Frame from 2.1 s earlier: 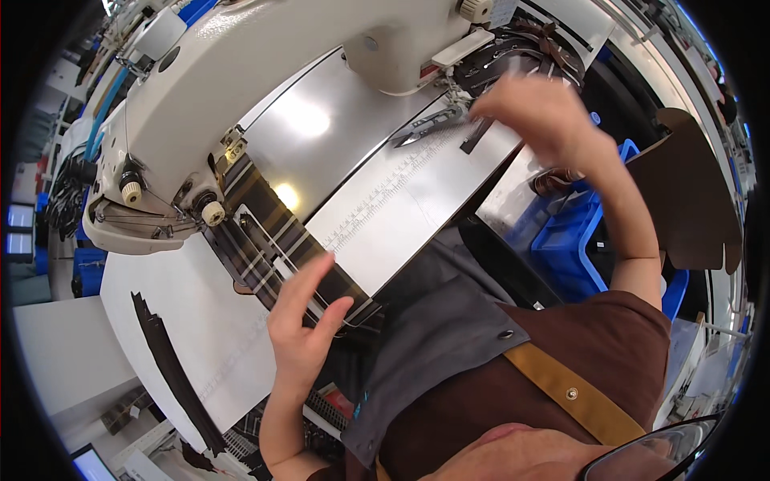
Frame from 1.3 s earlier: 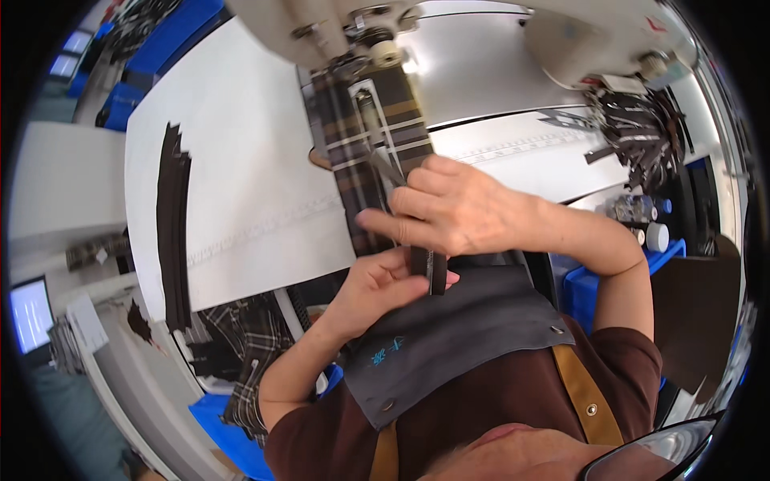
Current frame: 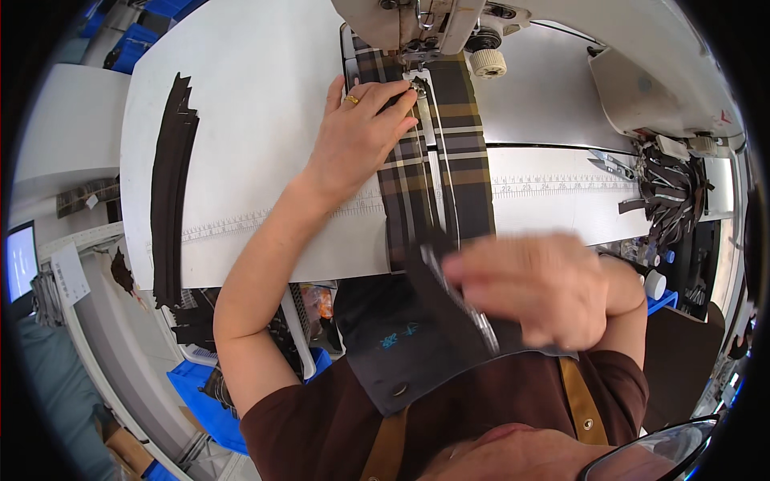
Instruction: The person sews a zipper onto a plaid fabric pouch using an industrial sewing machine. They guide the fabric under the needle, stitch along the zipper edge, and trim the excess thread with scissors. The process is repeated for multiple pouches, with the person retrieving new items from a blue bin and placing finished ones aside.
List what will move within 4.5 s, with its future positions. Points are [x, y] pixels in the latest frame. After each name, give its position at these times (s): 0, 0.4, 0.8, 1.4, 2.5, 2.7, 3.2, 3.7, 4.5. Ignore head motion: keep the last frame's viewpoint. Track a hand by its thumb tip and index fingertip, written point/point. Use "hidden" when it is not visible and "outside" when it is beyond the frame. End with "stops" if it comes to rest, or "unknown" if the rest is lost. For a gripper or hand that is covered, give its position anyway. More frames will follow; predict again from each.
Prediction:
plaid fabric panel: [438, 162] [432, 165] [432, 165] [432, 164] [432, 150] [432, 148] [428, 151] [433, 160] [458, 178]
brown metal-toothed zipper: [451, 292] [440, 176] [435, 176] [436, 175] [456, 170] [454, 169] [449, 173] [443, 183] [437, 178]
dark brown fabric strip: hidden hidden hidden hidden [191, 192] [192, 194] [168, 187] [338, 255] [388, 189]
left hand: [406, 123]/[410, 95] [394, 115]/[401, 103] [394, 112]/[403, 100] [396, 114]/[407, 100] [208, 194]/[192, 172] [213, 174]/[196, 163] [171, 165]/[171, 162] [295, 285]/[337, 242] [381, 124]/[405, 95]
right hand: [485, 293]/[470, 286] [448, 117]/[440, 105] [444, 124]/[438, 112] [446, 116]/[431, 100] [450, 114]/[438, 90] [447, 112]/[436, 89] [443, 112]/[435, 92] [440, 112]/[430, 90] [436, 121]/[430, 99]

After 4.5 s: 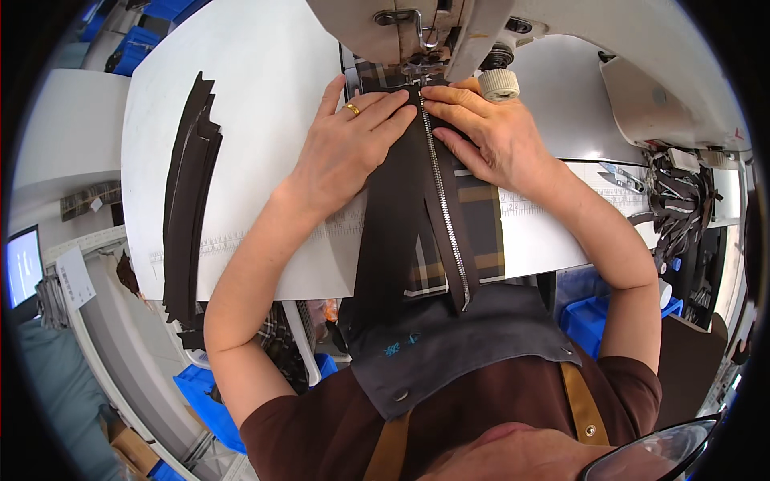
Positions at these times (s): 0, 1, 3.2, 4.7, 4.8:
left hand: [383, 136]/[408, 106] [404, 157]/[421, 113] [381, 139]/[417, 98] [411, 157]/[421, 109] [403, 152]/[418, 110]
right hand: [440, 132]/[434, 110] [441, 136]/[432, 96] [720, 154]/[729, 134] [463, 82]/[475, 80] [464, 82]/[477, 80]

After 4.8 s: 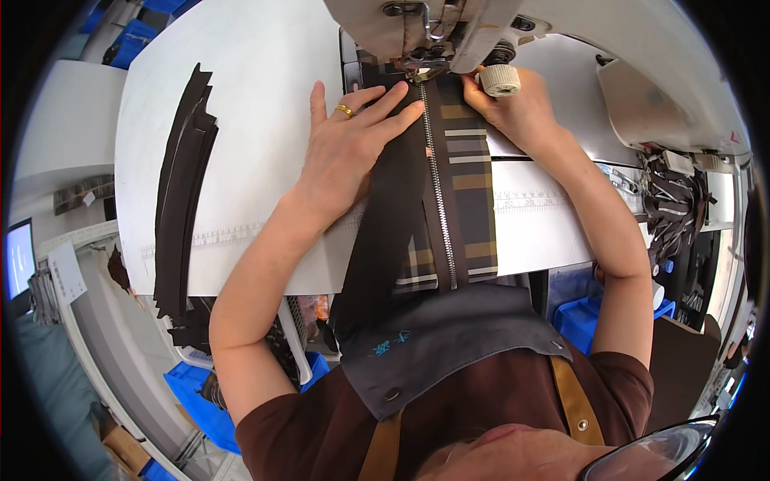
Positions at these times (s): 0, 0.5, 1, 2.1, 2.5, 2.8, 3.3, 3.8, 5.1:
plaid fabric panel: [458, 174] [462, 177] [460, 174] [471, 167] [470, 171] [471, 176] [472, 183] [473, 182] [466, 162]
brown metal-toothed zipper: [437, 186] [439, 182] [435, 181] [451, 194] [451, 198] [451, 201] [448, 206] [449, 206] [436, 181]
dark brown fabric strip: [391, 198] [391, 199] [386, 200] [402, 203] [403, 204] [404, 205] [403, 208] [404, 208] [404, 187]
left hand: [400, 148]/[417, 106] [409, 157]/[421, 108] [402, 163]/[421, 118] [410, 277]/[419, 258] [406, 273]/[420, 256] [398, 279]/[422, 257] [396, 282]/[420, 255] [408, 286]/[421, 253] [398, 279]/[420, 267]
right hand: [463, 80]/[475, 78] [460, 113]/[437, 92] [472, 129]/[458, 111] [452, 288]/[437, 272] [456, 289]/[438, 271] [472, 294]/[461, 283] [458, 297]/[456, 292] [465, 300]/[461, 293] [456, 272]/[441, 245]

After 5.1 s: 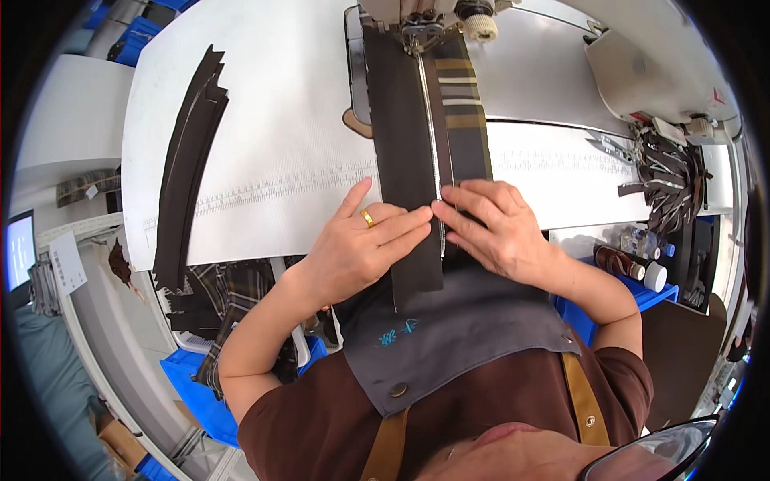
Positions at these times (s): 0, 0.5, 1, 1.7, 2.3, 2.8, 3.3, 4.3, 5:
plaid fabric panel: [461, 126] [461, 129] [460, 124] [453, 106] [431, 158] [424, 140] [424, 136] [418, 119] [423, 121]
brown metal-toothed zipper: [433, 144] [432, 147] [432, 141] [427, 115] [422, 78] [419, 67] stops
dark brown fabric strip: [403, 150] [405, 154] [405, 150] [403, 131] [391, 67] [385, 57] [384, 48] [382, 37] [379, 38]
left hand: [397, 241]/[419, 229] [405, 88]/[424, 72] [406, 126]/[411, 91] [411, 125]/[408, 82] [413, 113]/[411, 82] [398, 106]/[410, 80] [398, 96]/[414, 78] [392, 76]/[409, 63] [396, 79]/[411, 66]
right hand: [456, 237]/[440, 204] [457, 246]/[438, 220] [461, 245]/[438, 225] [449, 232]/[435, 191] [445, 152]/[432, 126] [441, 100]/[425, 83] [453, 108]/[424, 87] [437, 48]/[428, 54] [442, 42]/[425, 44]

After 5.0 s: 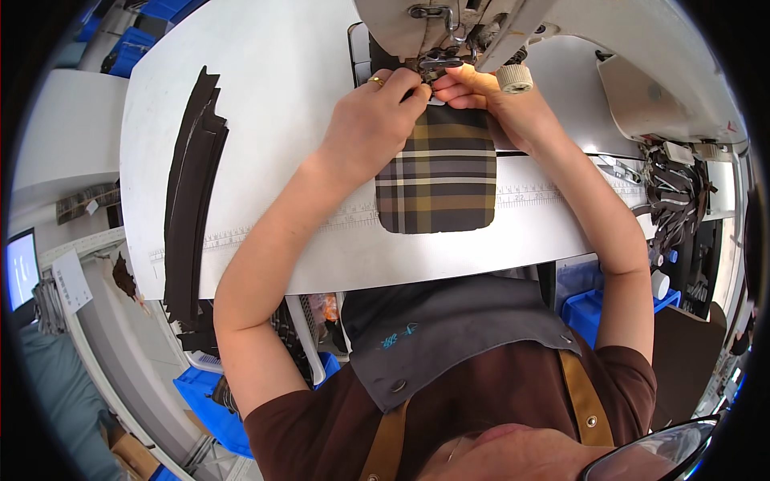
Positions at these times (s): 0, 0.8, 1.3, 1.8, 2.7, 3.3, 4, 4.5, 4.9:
plaid fabric panel: [436, 150] [434, 147] [431, 148] [427, 150] [427, 135] [425, 134] [432, 152] [429, 140] [429, 136]
left hand: [407, 104]/[422, 91] [403, 102]/[413, 90] [408, 100]/[410, 91] [413, 90]/[409, 83] [404, 83]/[402, 79] [411, 92]/[407, 91] [394, 103]/[413, 97] [391, 87]/[412, 84] [391, 85]/[410, 81]
right hand: [455, 65]/[436, 65] [464, 81]/[452, 76] [449, 98]/[444, 85] [443, 93]/[441, 83] [449, 191]/[440, 172] [451, 190]/[440, 174] [462, 111]/[430, 96] [458, 105]/[430, 87] [457, 101]/[431, 83]

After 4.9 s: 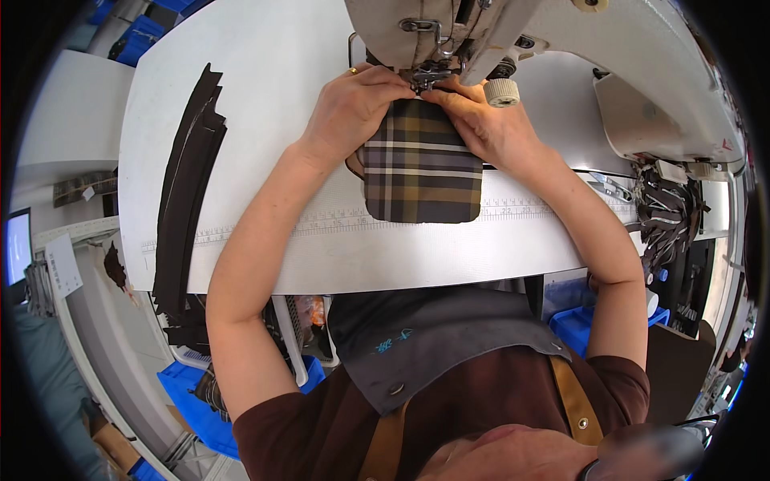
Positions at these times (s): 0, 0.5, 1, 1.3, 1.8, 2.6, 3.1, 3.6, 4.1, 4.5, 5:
plaid fabric panel: [422, 147] [422, 139] [399, 97] [323, 67] [381, 199] [389, 194] [387, 212] [403, 183] [404, 188] [396, 190] [402, 189]
brown metal-toothed zipper: hidden hidden hidden [250, 25] [387, 217] [416, 206] [415, 223] [437, 207] [439, 208] [427, 207] [437, 206]
dark brown fabric strip: [388, 80] [389, 83] [302, 67] [244, 64] [421, 221] [453, 225] [445, 232] [461, 207] [463, 204] [455, 206] [463, 205]
left hand: [389, 95]/[407, 92] [371, 59]/[378, 45] outside [189, 38]/[192, 26] [368, 323]/[378, 307] [420, 278]/[445, 241] [392, 143]/[415, 123] [397, 102]/[402, 81] [405, 137]/[418, 111] [399, 138]/[406, 107] [410, 139]/[416, 111]
right hand: [452, 114]/[428, 95] [455, 114]/[434, 101] [457, 110]/[446, 95] [442, 139]/[445, 92] [455, 69]/[460, 52] [434, 180]/[435, 174] [439, 184]/[429, 173] [451, 134]/[443, 124] [451, 132]/[445, 122] [447, 137]/[433, 122] [457, 135]/[447, 121]

